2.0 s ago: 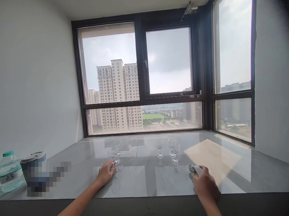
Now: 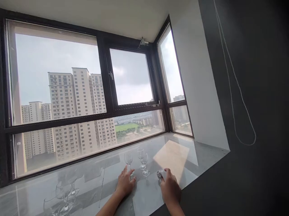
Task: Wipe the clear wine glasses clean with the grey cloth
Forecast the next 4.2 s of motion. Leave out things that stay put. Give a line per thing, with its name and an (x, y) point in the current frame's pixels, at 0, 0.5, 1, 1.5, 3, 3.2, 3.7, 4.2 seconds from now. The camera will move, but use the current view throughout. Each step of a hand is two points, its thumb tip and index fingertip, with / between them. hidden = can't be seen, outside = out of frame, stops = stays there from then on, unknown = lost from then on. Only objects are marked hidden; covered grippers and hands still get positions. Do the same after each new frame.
clear wine glass: (129, 162) (116, 171) (89, 180) (88, 180) (94, 176) stops
clear wine glass: (144, 164) (144, 164) (144, 164) (144, 164) (144, 166) (132, 172) (88, 185) (88, 187)
left hand: (133, 177)/(133, 170) (122, 184)/(122, 178) (101, 191)/(97, 189) (98, 193)/(96, 190) (150, 180)/(149, 173) (137, 194)/(137, 184) (97, 203)/(95, 194) (109, 206)/(109, 195)

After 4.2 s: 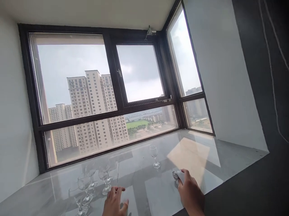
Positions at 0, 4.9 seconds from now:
grey cloth: (178, 175) (149, 184)

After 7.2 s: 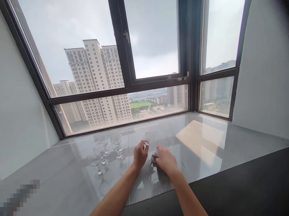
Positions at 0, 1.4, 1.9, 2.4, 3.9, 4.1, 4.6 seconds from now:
grey cloth: (155, 158) (162, 145) (151, 147) (161, 141) (161, 156) (160, 156) (162, 153)
clear wine glass: (148, 140) (155, 145) (153, 145) (151, 145) (156, 134) stops
left hand: (147, 144)/(148, 143) (153, 148)/(154, 153) unknown
right hand: (159, 158)/(156, 151) (163, 147)/(165, 135) (157, 152)/(150, 134) (165, 145)/(165, 128) (165, 160)/(159, 153) (162, 155)/(159, 156) (166, 156)/(165, 144)

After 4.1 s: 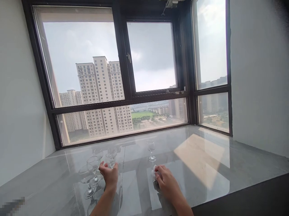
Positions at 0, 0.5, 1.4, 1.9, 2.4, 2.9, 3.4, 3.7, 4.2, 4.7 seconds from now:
grey cloth: (156, 174) (159, 171) (151, 165) (153, 169) (167, 159) (174, 159) (174, 159) (173, 159) (168, 161) (168, 161)
clear wine glass: (111, 163) (111, 160) (144, 172) (142, 172) (144, 170) (156, 166) (157, 161) (155, 159) (154, 158) (154, 156)
left hand: (115, 161)/(104, 161) (114, 162)/(110, 161) (139, 177)/(143, 170) (143, 172)/(141, 175) (146, 173)/(144, 175) (159, 168)/(158, 169) (157, 166)/(157, 160) (157, 166)/(157, 162) (155, 164)/(156, 163) (127, 154)/(126, 153)
right hand: (158, 174)/(155, 174) (162, 174)/(162, 161) (153, 167)/(155, 154) (152, 166)/(158, 159) (167, 155)/(173, 152) (173, 155)/(180, 153) (174, 155)/(181, 154) (172, 156)/(179, 154) (166, 157)/(174, 155) (166, 157)/(174, 155)

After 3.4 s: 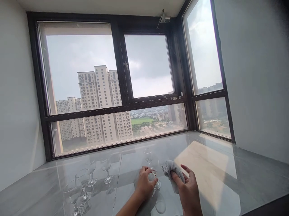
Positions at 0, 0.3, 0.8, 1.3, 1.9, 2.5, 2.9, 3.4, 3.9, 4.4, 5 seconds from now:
grey cloth: (173, 171) (172, 172) (166, 174) (166, 174) (162, 176) (158, 178) (149, 179) (165, 176) (164, 176) (175, 172) (176, 171)
clear wine glass: (107, 170) (107, 170) (107, 170) (107, 170) (106, 166) (122, 166) (140, 180) (146, 183) (144, 186) (150, 184) (157, 180)
clear wine glass: (154, 174) (153, 171) (152, 170) (151, 168) stops
left hand: (155, 180)/(155, 172) (155, 179)/(155, 174) (154, 178)/(154, 175) (121, 166)/(120, 164) (109, 168)/(101, 165) (125, 170)/(123, 162) (139, 187)/(142, 174) (143, 190)/(145, 180) (149, 189)/(147, 187) (152, 192)/(150, 184) (151, 206)/(156, 198)
right hand: (172, 167)/(180, 165) (170, 168)/(179, 165) (163, 170)/(173, 166) (163, 170)/(174, 166) (159, 171)/(168, 168) (155, 173)/(165, 168) (148, 180)/(153, 168) (162, 172)/(169, 167) (164, 171)/(169, 168) (174, 167)/(181, 166) (175, 167)/(181, 165)

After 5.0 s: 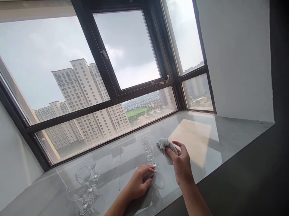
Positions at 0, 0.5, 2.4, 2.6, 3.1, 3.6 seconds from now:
grey cloth: (167, 148) (151, 156) (129, 173) (135, 168) (157, 151) (159, 153)
clear wine glass: (80, 197) hidden (120, 190) (125, 174) (132, 153) (131, 153)
clear wine glass: (151, 160) (146, 164) stops
left hand: (151, 180)/(155, 173) (99, 188)/(92, 182) (126, 184)/(128, 175) (134, 171)/(132, 167) (138, 152)/(135, 152) (115, 186)/(116, 176)
right hand: (166, 145)/(172, 142) (149, 152)/(157, 144) (128, 172)/(135, 161) (132, 167)/(140, 155) (157, 148)/(164, 141) (155, 150)/(164, 141)

